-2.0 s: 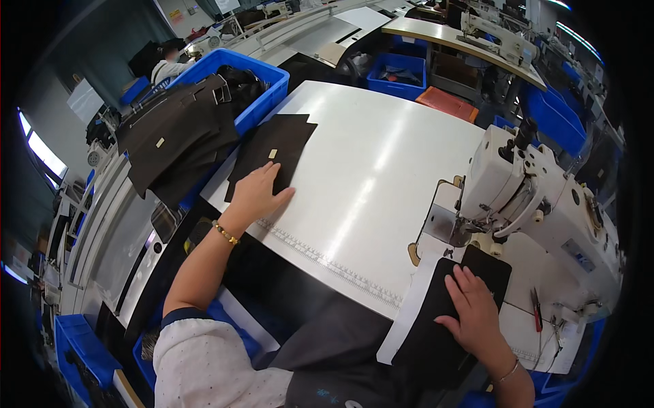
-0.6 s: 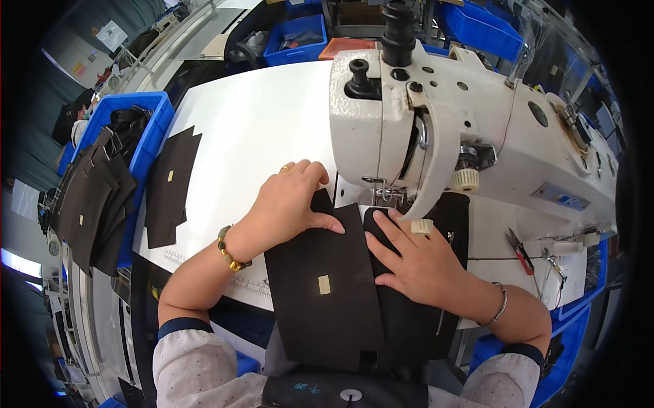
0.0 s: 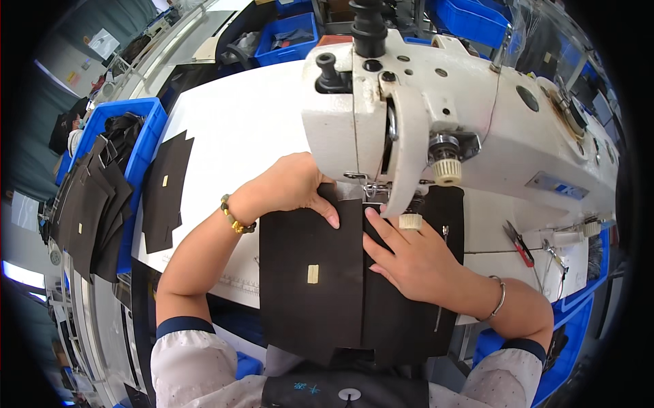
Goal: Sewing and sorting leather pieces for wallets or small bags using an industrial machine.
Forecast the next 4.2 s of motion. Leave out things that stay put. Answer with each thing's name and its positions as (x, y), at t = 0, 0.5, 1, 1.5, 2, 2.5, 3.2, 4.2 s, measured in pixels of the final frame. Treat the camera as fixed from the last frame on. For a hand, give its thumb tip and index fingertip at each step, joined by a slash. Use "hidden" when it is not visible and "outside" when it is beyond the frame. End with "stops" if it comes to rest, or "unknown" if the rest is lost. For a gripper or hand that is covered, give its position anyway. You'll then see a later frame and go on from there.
dark leather panel with yellow sticker: (313, 273) (308, 273) (309, 260) (309, 261) (310, 261) (311, 264) stops
left hand: (334, 230)/(338, 189) (332, 227)/(325, 187) (349, 264)/(361, 218) (349, 264)/(362, 223) (344, 264)/(361, 224) (341, 257)/(362, 224) (349, 264)/(365, 231) (354, 277)/(365, 227)
right hand: (377, 270)/(367, 238) (374, 270)/(365, 239) (376, 266)/(369, 233) (376, 268)/(369, 235) (381, 261)/(379, 232) (367, 313)/(361, 300) (369, 318)/(365, 309) (370, 287)/(378, 263)

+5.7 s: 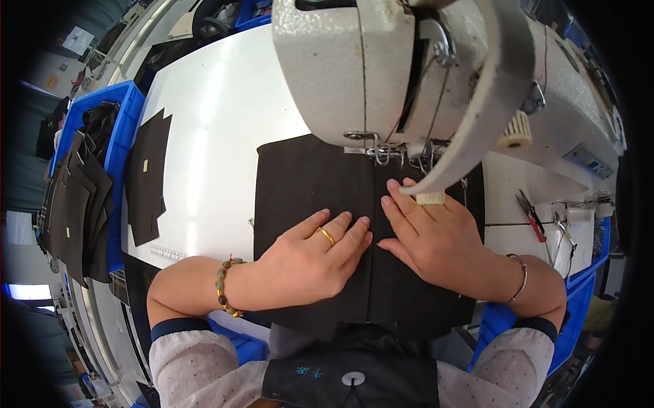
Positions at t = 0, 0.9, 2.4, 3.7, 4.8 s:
dark leather panel with yellow sticker: (312, 230) (311, 226) (313, 228) (314, 215) (309, 174)
dark leather panel with zipper: (424, 243) (426, 239) (425, 235) (426, 225) (427, 191)
left hand: (343, 254)/(363, 234) (348, 247)/(360, 233) (366, 240)/(367, 177) (354, 262)/(367, 232) (360, 216)/(365, 182)
right hand: (391, 247)/(391, 204) (389, 246)/(391, 205) (385, 255)/(387, 188) (398, 264)/(389, 236) (407, 216)/(385, 184)

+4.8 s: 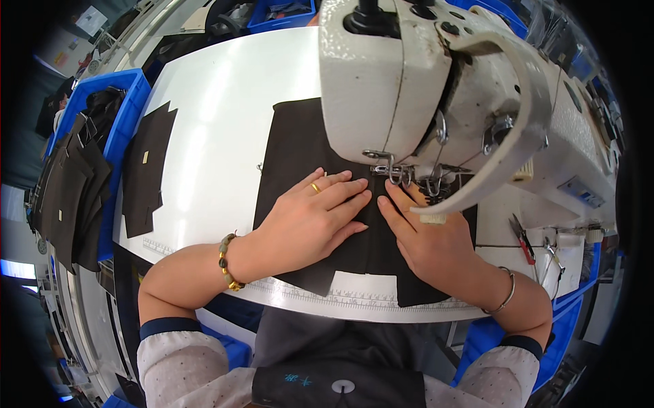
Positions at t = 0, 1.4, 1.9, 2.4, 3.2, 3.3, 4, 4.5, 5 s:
dark leather panel with yellow sticker: (312, 184) (316, 185) (318, 183) (318, 182) (317, 182) (317, 179) (318, 171) stops
left hand: (358, 228)/(365, 196) (327, 260)/(357, 215) (347, 243)/(364, 217) (332, 257)/(367, 205) (334, 259)/(371, 204) (334, 259)/(372, 202) (342, 244)/(370, 195) (356, 235)/(370, 196) (364, 235)/(371, 195)
right hand: (402, 232)/(384, 200) (387, 242)/(381, 201) (382, 239)/(390, 221) (382, 240)/(386, 210) (387, 242)/(382, 202) (387, 240)/(382, 200) (389, 228)/(385, 190) (433, 183)/(413, 191) (412, 197)/(408, 197)

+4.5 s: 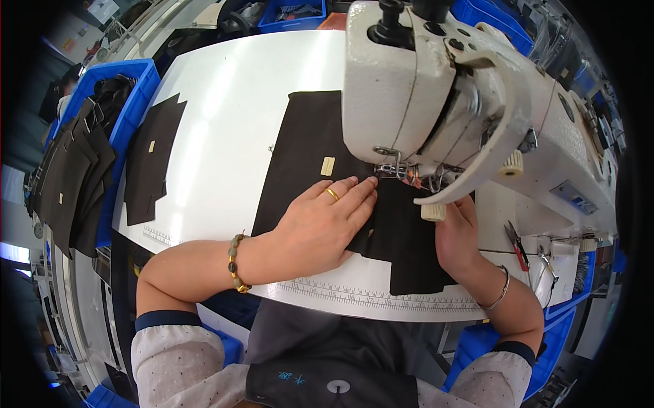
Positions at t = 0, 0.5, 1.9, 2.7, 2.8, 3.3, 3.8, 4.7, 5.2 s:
dark leather panel with yellow sticker: (323, 167) (324, 166) (325, 166) (323, 165) (323, 164) (326, 151) (326, 151) (326, 147) (329, 132)
dark leather panel with zipper: (417, 204) (417, 202) (421, 199) (420, 196) (420, 196) (422, 193) (422, 194) (421, 189) (426, 184)
left hand: (357, 233)/(372, 196) (364, 233)/(373, 195) (335, 255)/(353, 238) (347, 245)/(364, 221) (349, 243)/(365, 219) (355, 232)/(370, 205) (351, 234)/(360, 223) (349, 240)/(360, 225) (345, 218)/(365, 205)
right hand: (433, 186)/(414, 194) (413, 199)/(409, 199) (396, 265)/(386, 233) (391, 268)/(384, 240) (391, 267)/(384, 239) (395, 255)/(389, 230) (396, 257)/(389, 230) (395, 255)/(386, 228) (399, 236)/(390, 209)

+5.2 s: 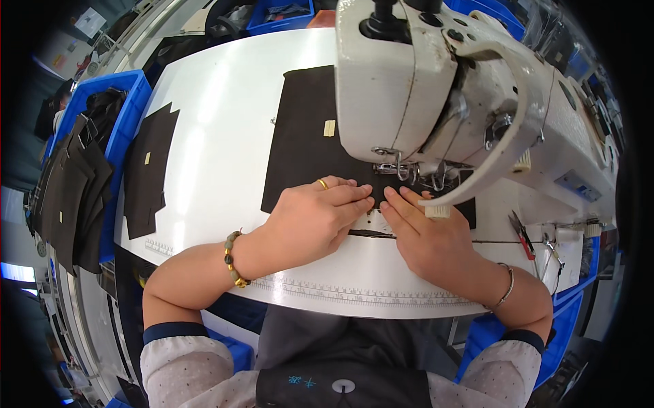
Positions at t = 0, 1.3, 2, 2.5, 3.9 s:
dark leather panel with yellow sticker: (325, 133) (290, 162) (280, 120) (276, 103) hidden
dark leather panel with zipper: (427, 178) (413, 175) (366, 114) (339, 85) hidden
left hand: (347, 218)/(367, 205) (333, 199)/(353, 180) (295, 136)/(289, 117) (263, 97)/(245, 107) (163, 164)/(141, 151)
right hand: (403, 233)/(392, 206) (396, 215)/(391, 189) (385, 178)/(383, 177) (424, 171)/(426, 196) (425, 271)/(442, 286)

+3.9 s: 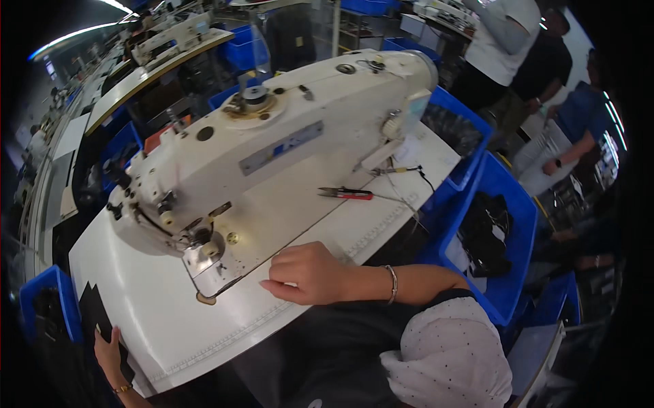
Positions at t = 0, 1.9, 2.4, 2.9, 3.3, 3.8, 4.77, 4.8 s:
small stack of dark leather panels: (102, 328) (82, 324) (120, 336) stops
large stack of sewn leather panels: (73, 386) (73, 386) (73, 386) (76, 390) (88, 387) (89, 387) hidden hidden
left hand: (110, 328)/(92, 327) (99, 363)/(85, 346) unknown

